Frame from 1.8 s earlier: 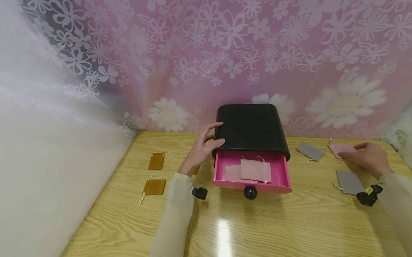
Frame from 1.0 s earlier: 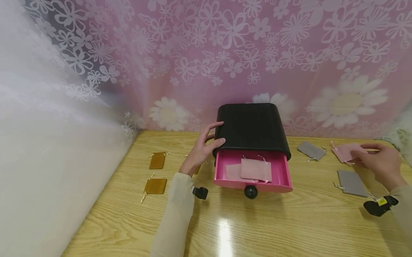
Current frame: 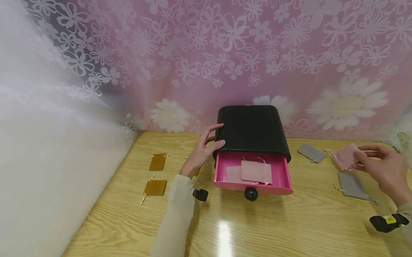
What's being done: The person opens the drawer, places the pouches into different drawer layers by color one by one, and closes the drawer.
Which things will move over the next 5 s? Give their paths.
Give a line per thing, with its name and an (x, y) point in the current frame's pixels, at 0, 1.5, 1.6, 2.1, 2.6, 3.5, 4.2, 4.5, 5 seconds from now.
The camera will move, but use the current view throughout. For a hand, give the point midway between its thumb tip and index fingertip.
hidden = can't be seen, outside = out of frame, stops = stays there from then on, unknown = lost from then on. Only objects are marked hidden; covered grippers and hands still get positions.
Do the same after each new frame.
pink drawstring pouch: (347, 156) (329, 153) (326, 153) (312, 156) (296, 160) (264, 163) (263, 168) (265, 168) (266, 169)
right hand: (357, 150) (345, 149) (344, 149) (330, 152) (313, 155) (277, 159) (276, 170) (279, 169) (280, 169)

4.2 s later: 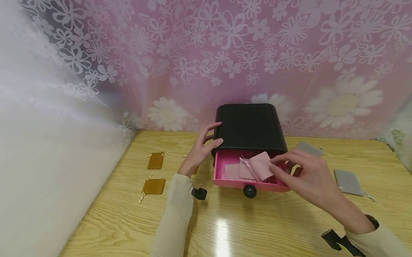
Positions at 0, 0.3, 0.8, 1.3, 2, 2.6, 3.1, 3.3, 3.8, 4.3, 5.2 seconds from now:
right hand: (275, 167) (277, 166) (278, 167) (281, 167) (272, 173) (277, 171) (274, 186) (270, 192) (258, 199) (254, 196) (256, 190)

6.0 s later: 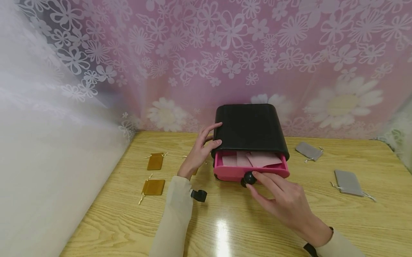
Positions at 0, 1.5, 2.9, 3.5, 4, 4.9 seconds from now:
right hand: (255, 182) (254, 169) (257, 168) (256, 179) (251, 176) (251, 182)

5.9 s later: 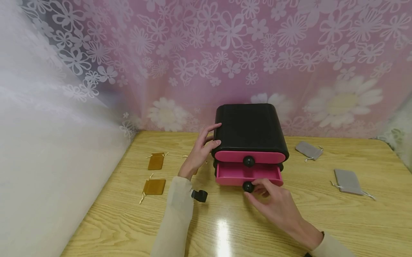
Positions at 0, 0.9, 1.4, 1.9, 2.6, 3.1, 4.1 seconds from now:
right hand: (253, 192) (255, 200) (255, 203) (255, 205) (258, 207) (273, 202) (307, 187)

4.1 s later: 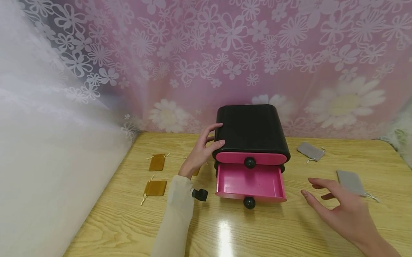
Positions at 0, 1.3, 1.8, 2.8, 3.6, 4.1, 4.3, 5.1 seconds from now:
gray drawstring pouch: (351, 183) (351, 183) (351, 183) (352, 183) (347, 185) (334, 182) (327, 183) (290, 179)
right hand: (308, 188) (342, 177) (351, 177) (356, 186) (356, 185) (340, 184) (334, 184) (300, 182)

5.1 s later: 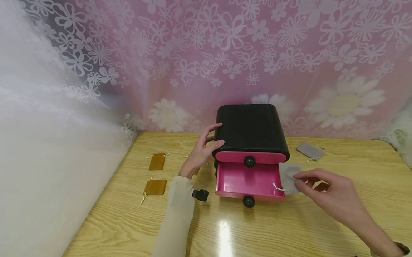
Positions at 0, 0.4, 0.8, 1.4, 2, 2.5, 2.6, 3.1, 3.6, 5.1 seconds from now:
gray drawstring pouch: (290, 178) (273, 177) (263, 178) (260, 179) (252, 182) stops
right hand: (299, 181) (281, 179) (271, 182) (268, 184) (278, 178) (296, 170) (299, 167) (308, 160) (314, 157) (320, 152)

